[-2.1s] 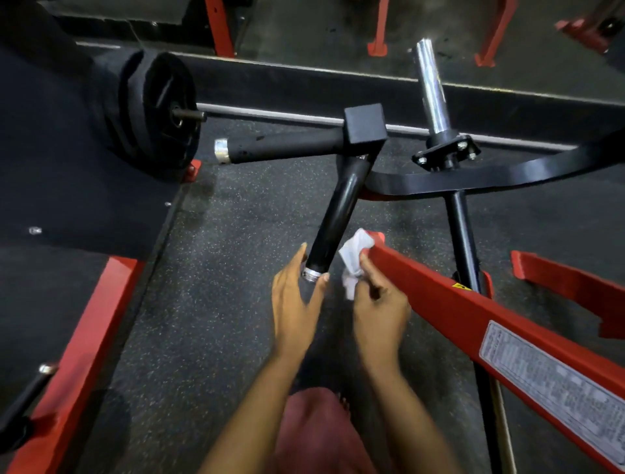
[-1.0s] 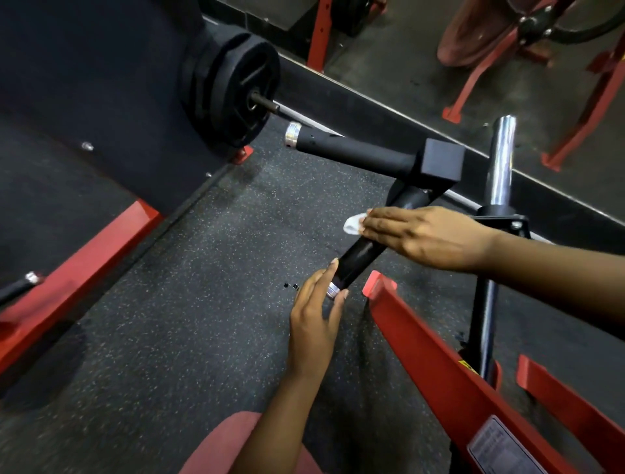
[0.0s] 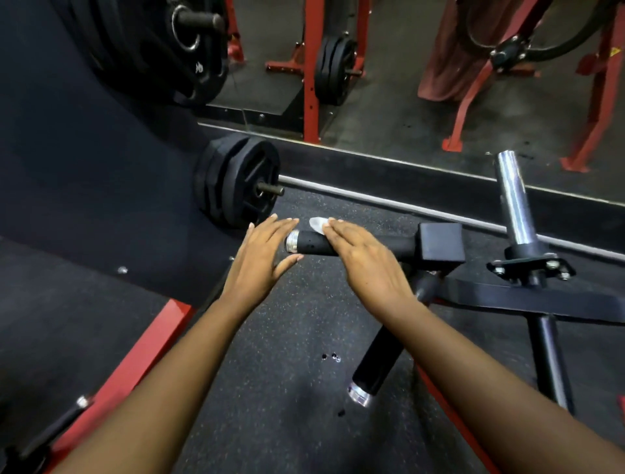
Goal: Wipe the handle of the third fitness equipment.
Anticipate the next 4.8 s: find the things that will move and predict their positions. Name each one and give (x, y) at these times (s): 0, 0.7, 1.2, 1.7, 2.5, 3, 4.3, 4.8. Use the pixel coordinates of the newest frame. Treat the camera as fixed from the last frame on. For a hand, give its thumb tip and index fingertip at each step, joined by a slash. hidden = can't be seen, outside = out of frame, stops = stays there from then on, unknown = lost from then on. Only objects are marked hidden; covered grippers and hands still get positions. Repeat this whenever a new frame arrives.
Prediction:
white cleaning wipe: (318, 225) (310, 221) (373, 244) (364, 299) (381, 271) (335, 269) (367, 228) (354, 222)
right hand: (346, 245)/(324, 210) (321, 239)/(313, 209) (368, 283)/(375, 242) (362, 305)/(364, 292) (368, 272)/(390, 258) (325, 270)/(339, 254) (364, 260)/(359, 216) (375, 256)/(360, 237)

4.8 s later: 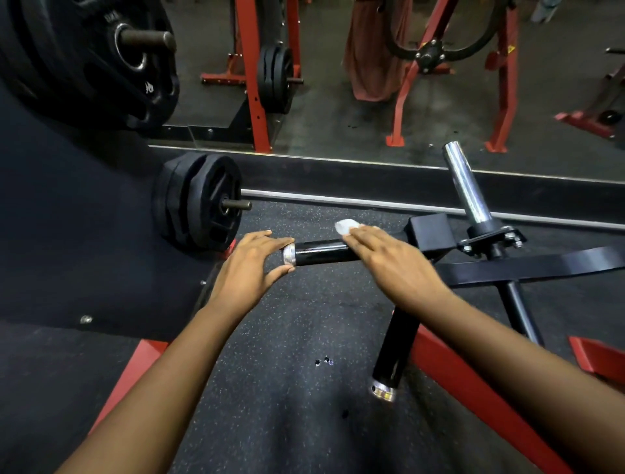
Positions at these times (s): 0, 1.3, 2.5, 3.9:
white cleaning wipe: (347, 227) (312, 237) hidden hidden
right hand: (374, 256)/(354, 239) (319, 279)/(305, 235) unknown

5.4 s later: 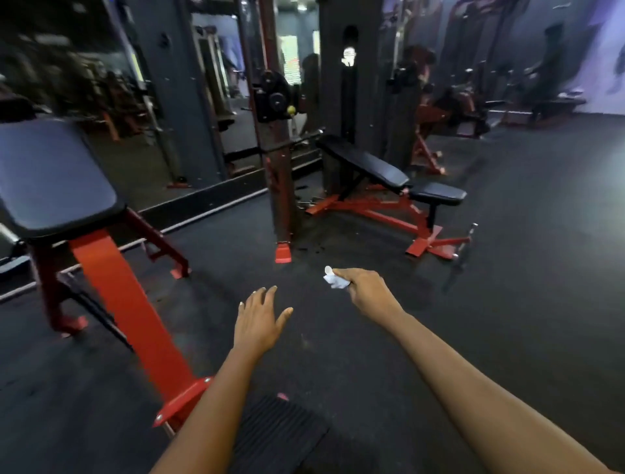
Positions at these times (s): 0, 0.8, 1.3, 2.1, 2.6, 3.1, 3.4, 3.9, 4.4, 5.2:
white cleaning wipe: (335, 279) (260, 170) (223, 158) (142, 154) (108, 167) (101, 188) (83, 195) (100, 200) (88, 199) (82, 205)
left hand: (288, 306)/(270, 283) (240, 193)/(223, 188) (211, 178)/(196, 178) (137, 172)/(123, 173) (110, 188)/(99, 194) (101, 205)/(100, 213) (102, 208)/(101, 211) (99, 207)/(103, 209) (97, 206)/(98, 209) (94, 209)/(94, 211)
right hand: (343, 281)/(328, 273) (269, 171)/(256, 169) (231, 156)/(219, 160) (148, 154)/(136, 153) (113, 165)/(105, 166) (103, 185)/(97, 188) (85, 192)/(79, 195) (103, 198)/(94, 198) (105, 200)/(90, 200) (90, 200)/(83, 205)

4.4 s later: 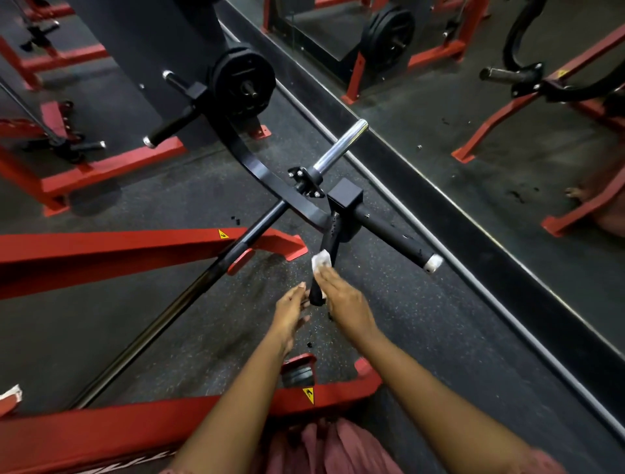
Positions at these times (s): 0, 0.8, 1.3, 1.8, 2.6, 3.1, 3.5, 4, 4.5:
white cleaning wipe: (320, 261) (313, 250) (351, 260) (336, 280) (322, 312) (330, 305) (307, 271) (309, 270) (319, 270)
left hand: (305, 285)/(312, 285) (295, 282)/(300, 279) (314, 269)/(323, 273) (314, 271)/(324, 274) (312, 289)/(318, 283) (323, 299)/(315, 282) (323, 298)/(312, 284) stops
right hand: (335, 295)/(316, 266) (332, 261)/(318, 251) (358, 269)/(358, 246) (338, 282)/(336, 262) (315, 320)/(315, 299) (336, 304)/(334, 286) (334, 281)/(316, 274) (328, 293)/(315, 287) (335, 313)/(320, 284)

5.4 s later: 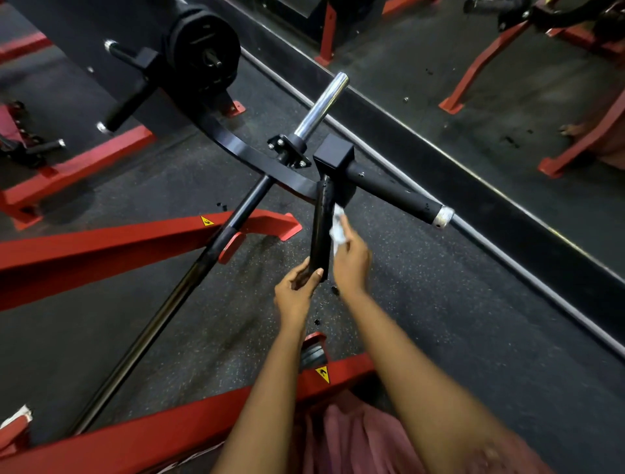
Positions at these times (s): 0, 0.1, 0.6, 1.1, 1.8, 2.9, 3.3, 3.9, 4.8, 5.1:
white cleaning wipe: (338, 228) (339, 211) (331, 277) (366, 258) (448, 169) (413, 207) (399, 198) (395, 200) (378, 177) (400, 187)
left hand: (320, 274)/(310, 260) (320, 274)/(309, 259) (320, 274)/(309, 260) (315, 258)/(312, 246) (418, 206)/(403, 214) (432, 216)/(422, 213) (437, 215)/(410, 217) stops
right hand: (345, 242)/(345, 217) (339, 224)/(341, 201) (331, 282)/(331, 263) (381, 265)/(368, 244) (459, 167)/(449, 163) (430, 189)/(408, 205) (415, 190)/(400, 195) (415, 195)/(398, 200) (388, 180)/(373, 167) (414, 207)/(403, 190)

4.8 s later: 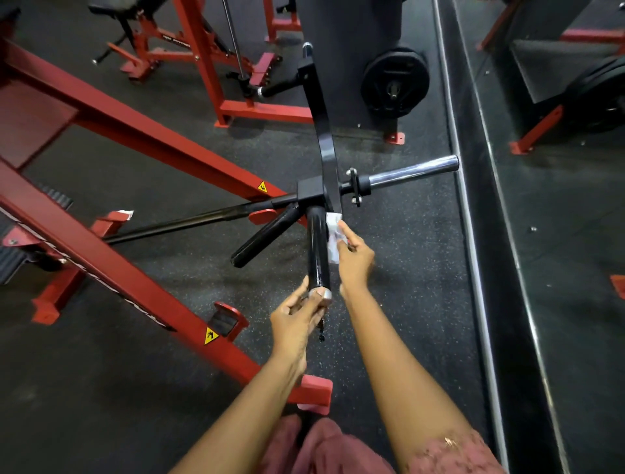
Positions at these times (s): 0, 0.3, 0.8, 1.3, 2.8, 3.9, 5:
white cleaning wipe: (334, 236) (332, 253) (331, 257) (302, 237) (304, 249) (329, 236) (165, 305)
left hand: (319, 292)/(309, 276) (321, 293)/(310, 277) (322, 293)/(308, 275) (323, 291)/(311, 280) (326, 290)/(310, 279) (325, 296)/(312, 284) (158, 341)/(145, 321)
right hand: (339, 244)/(339, 226) (331, 278)/(331, 257) (327, 281)/(327, 259) (317, 246)/(297, 233) (331, 264)/(306, 250) (341, 257)/(330, 238) (195, 311)/(166, 302)

